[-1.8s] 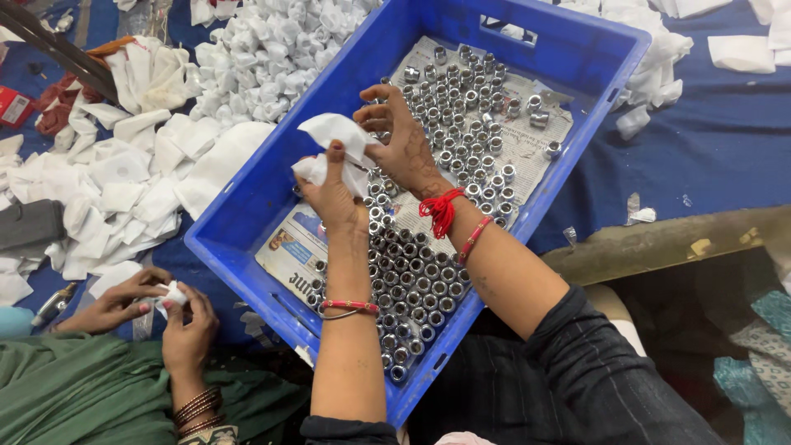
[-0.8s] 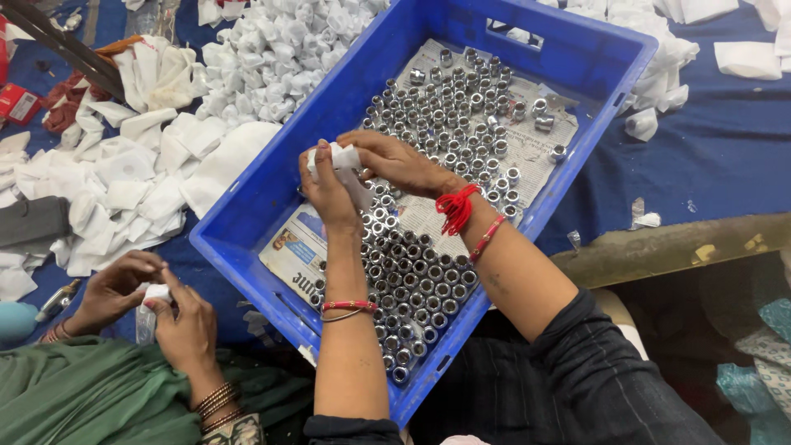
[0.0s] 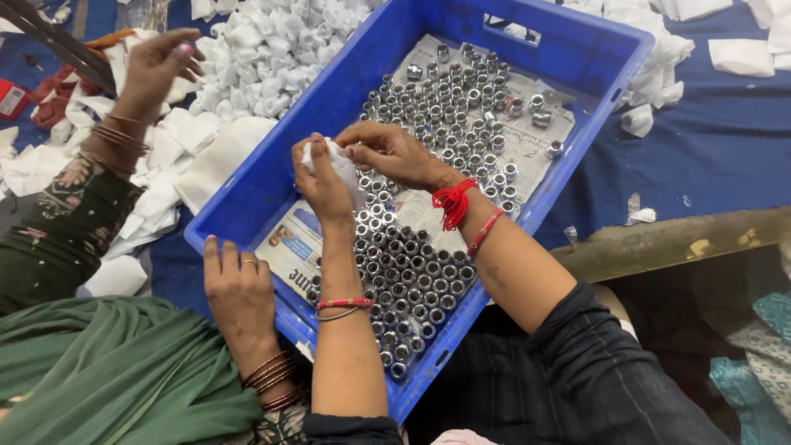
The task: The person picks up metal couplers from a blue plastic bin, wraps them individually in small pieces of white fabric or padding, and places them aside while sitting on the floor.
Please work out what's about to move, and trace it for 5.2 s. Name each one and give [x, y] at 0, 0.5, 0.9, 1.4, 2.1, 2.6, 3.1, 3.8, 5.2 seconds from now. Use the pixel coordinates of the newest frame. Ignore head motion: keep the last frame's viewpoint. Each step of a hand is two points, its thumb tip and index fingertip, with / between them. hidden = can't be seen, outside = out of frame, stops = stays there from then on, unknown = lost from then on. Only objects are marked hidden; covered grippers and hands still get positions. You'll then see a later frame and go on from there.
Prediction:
white fabric pouch with coupler: [324, 152] [328, 147] [325, 149] [339, 143] [378, 148] hidden hidden hidden hidden
bunch of white fabric pouches: [346, 180] [350, 177] [349, 177] [356, 168] [316, 146] [301, 150] [317, 154] [302, 168] [325, 161]
white fabric pouch: hidden hidden hidden hidden hidden hidden hidden [339, 162] [343, 136]
left hand: [315, 140]/[323, 141] [328, 134]/[337, 140] [324, 136]/[335, 142] [350, 130]/[347, 136] [333, 129]/[315, 135] [312, 132]/[302, 137] [329, 135]/[312, 141] [306, 154]/[298, 153] [330, 136]/[325, 131]
right hand: [351, 154]/[338, 144] [352, 146]/[348, 140] [351, 149]/[348, 145] [347, 139]/[337, 122] [376, 158]/[384, 162] [367, 121]/[368, 96] [351, 160]/[353, 154] [350, 161]/[351, 152] [361, 136]/[368, 122]

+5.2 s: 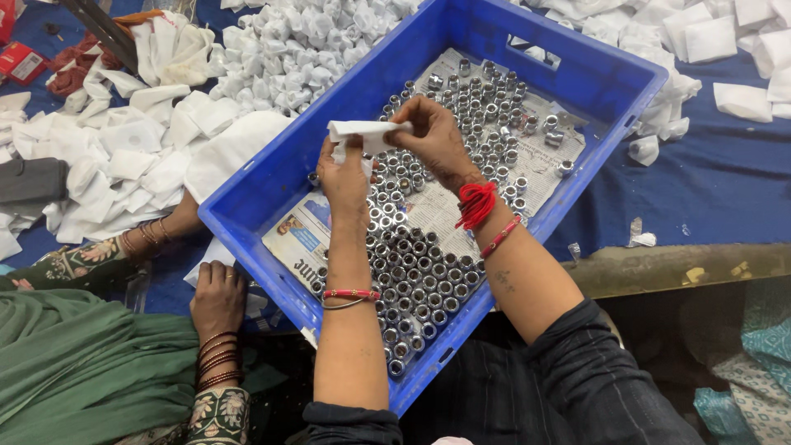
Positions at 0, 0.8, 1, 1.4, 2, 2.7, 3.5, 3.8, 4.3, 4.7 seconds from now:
bunch of white fabric pouches: [346, 155] [344, 152] [331, 149] [337, 155] [364, 164] [356, 164] [369, 153] [365, 160] [348, 166] [343, 170]
white fabric pouch: [367, 132] [377, 124] [369, 131] [380, 119] [391, 130] [382, 131] [403, 89] [372, 120] [347, 134] [349, 137]
left hand: [354, 131]/[349, 126] [355, 130]/[349, 132] [349, 130]/[343, 131] [343, 134]/[339, 126] [373, 136]/[372, 140] [357, 137]/[353, 145] [398, 151]/[380, 139] [374, 134]/[379, 137] [340, 135]/[348, 134] [351, 140]/[344, 141]
right hand: [386, 133]/[394, 121] [402, 109]/[400, 113] [388, 120]/[385, 127] [411, 98]/[405, 104] [403, 118]/[400, 103] [401, 115]/[395, 109] [428, 101]/[424, 86] [401, 125]/[400, 120] [394, 124]/[389, 117] [430, 191]/[422, 171]

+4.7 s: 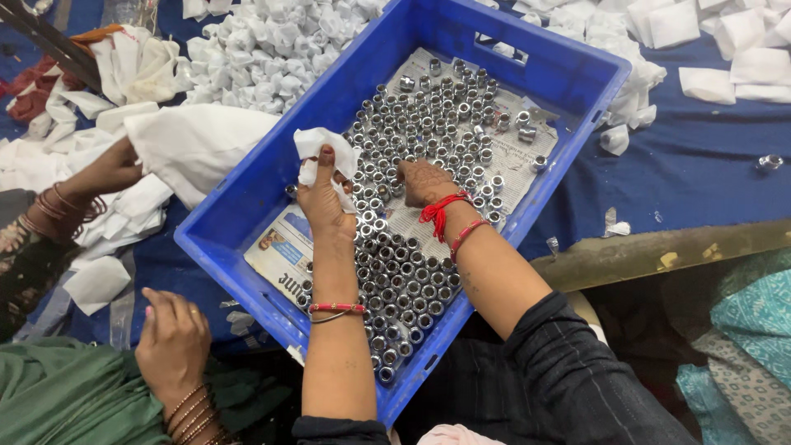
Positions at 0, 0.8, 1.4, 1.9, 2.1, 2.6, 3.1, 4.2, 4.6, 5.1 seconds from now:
bunch of white fabric pouches: [321, 180] [324, 179] [309, 179] [329, 171] [344, 172] [351, 173] [341, 169] [331, 181] [344, 173] [346, 165]
white fabric pouch: [325, 147] [329, 148] [301, 146] [324, 127] [335, 131] [345, 137] [350, 139] [329, 159] [353, 144] [345, 155]
chrome metal coupler: hidden hidden [342, 142] [356, 143] [361, 135] [369, 139] hidden hidden hidden hidden
left hand: [327, 150]/[320, 151] [325, 145]/[318, 143] [295, 148]/[298, 147] [331, 143]/[332, 137] [355, 148]/[348, 138] [358, 147]/[357, 146] [357, 148]/[349, 152] [309, 140]/[320, 141] [333, 139]/[348, 138] [334, 145]/[352, 151]
right hand: [412, 194]/[403, 175] [379, 193]/[392, 175] [353, 147]/[342, 130] [362, 138]/[363, 132] [365, 131]/[367, 123] [366, 138]/[374, 126] [365, 146]/[370, 136] [348, 154]/[329, 147] [359, 149]/[359, 130] [357, 159]/[348, 147]

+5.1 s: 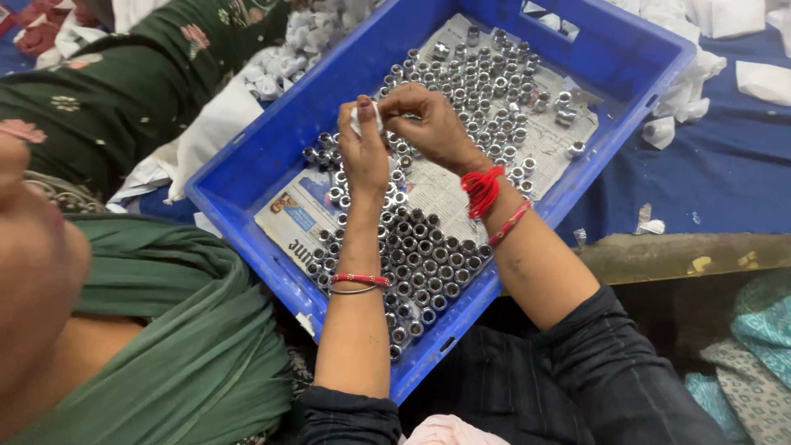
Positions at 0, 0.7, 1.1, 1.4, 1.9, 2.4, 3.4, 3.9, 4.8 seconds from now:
bunch of white fabric pouches: [368, 127] [362, 125] [342, 124] [332, 144] [330, 134] [348, 137] [304, 132] [321, 145] [338, 147]
white fabric pouch: [368, 116] [375, 105] [376, 110] [398, 183] hidden hidden hidden hidden hidden
white fabric pouch: hidden hidden hidden hidden hidden [352, 117] [357, 114] [378, 114] [358, 104]
left hand: [359, 104]/[375, 113] [365, 97]/[384, 108] [348, 98]/[331, 100] [355, 132]/[331, 141] [341, 112]/[341, 120] [357, 112]/[351, 109] [330, 114]/[316, 117] [315, 115]/[327, 112] [353, 114]/[354, 119]
right hand: [381, 121]/[372, 109] [376, 110]/[378, 86] [386, 117]/[368, 102] [396, 177]/[386, 185] [354, 121]/[349, 96] [364, 113]/[370, 116] [375, 111]/[381, 84] [398, 84]/[408, 46] [380, 93]/[379, 70]

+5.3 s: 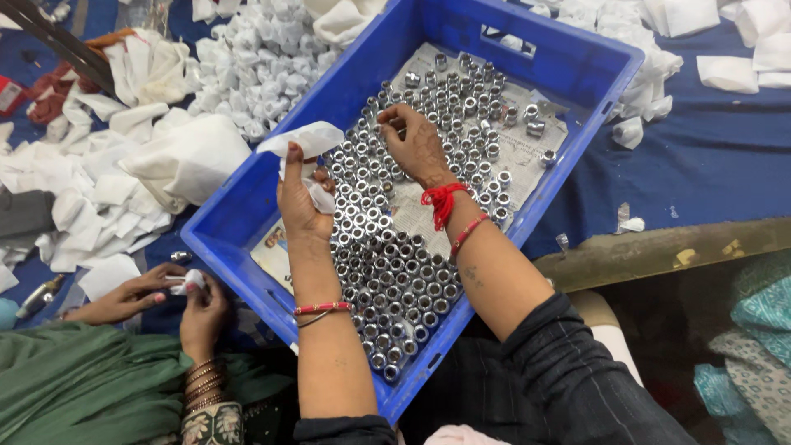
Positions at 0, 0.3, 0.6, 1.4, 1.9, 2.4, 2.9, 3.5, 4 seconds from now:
bunch of white fabric pouches: [311, 187] [301, 185] [300, 187] [305, 183] [306, 184] [315, 183] [309, 171] [313, 165] [343, 169]
white fabric pouch: [303, 141] [302, 146] [301, 150] [305, 146] [306, 146] [322, 148] [314, 139] [320, 129] [334, 145]
chrome metal coupler: hidden hidden hidden [360, 134] [351, 146] [357, 138] [345, 150] [345, 145] hidden
left hand: [293, 147]/[300, 148] [302, 148]/[292, 157] [296, 148]/[293, 160] [300, 148]/[296, 154] [303, 148]/[296, 150] [318, 151]/[308, 149] [326, 150]/[309, 143] [335, 147]/[332, 148] [356, 155]/[346, 152]
right hand: [385, 128]/[381, 120] [408, 177]/[404, 167] [416, 172]/[411, 166] [368, 132]/[359, 121] [360, 141]/[349, 130] [365, 136]/[360, 129] [352, 145]/[354, 140] [351, 142]/[356, 136] [361, 144]/[357, 131]

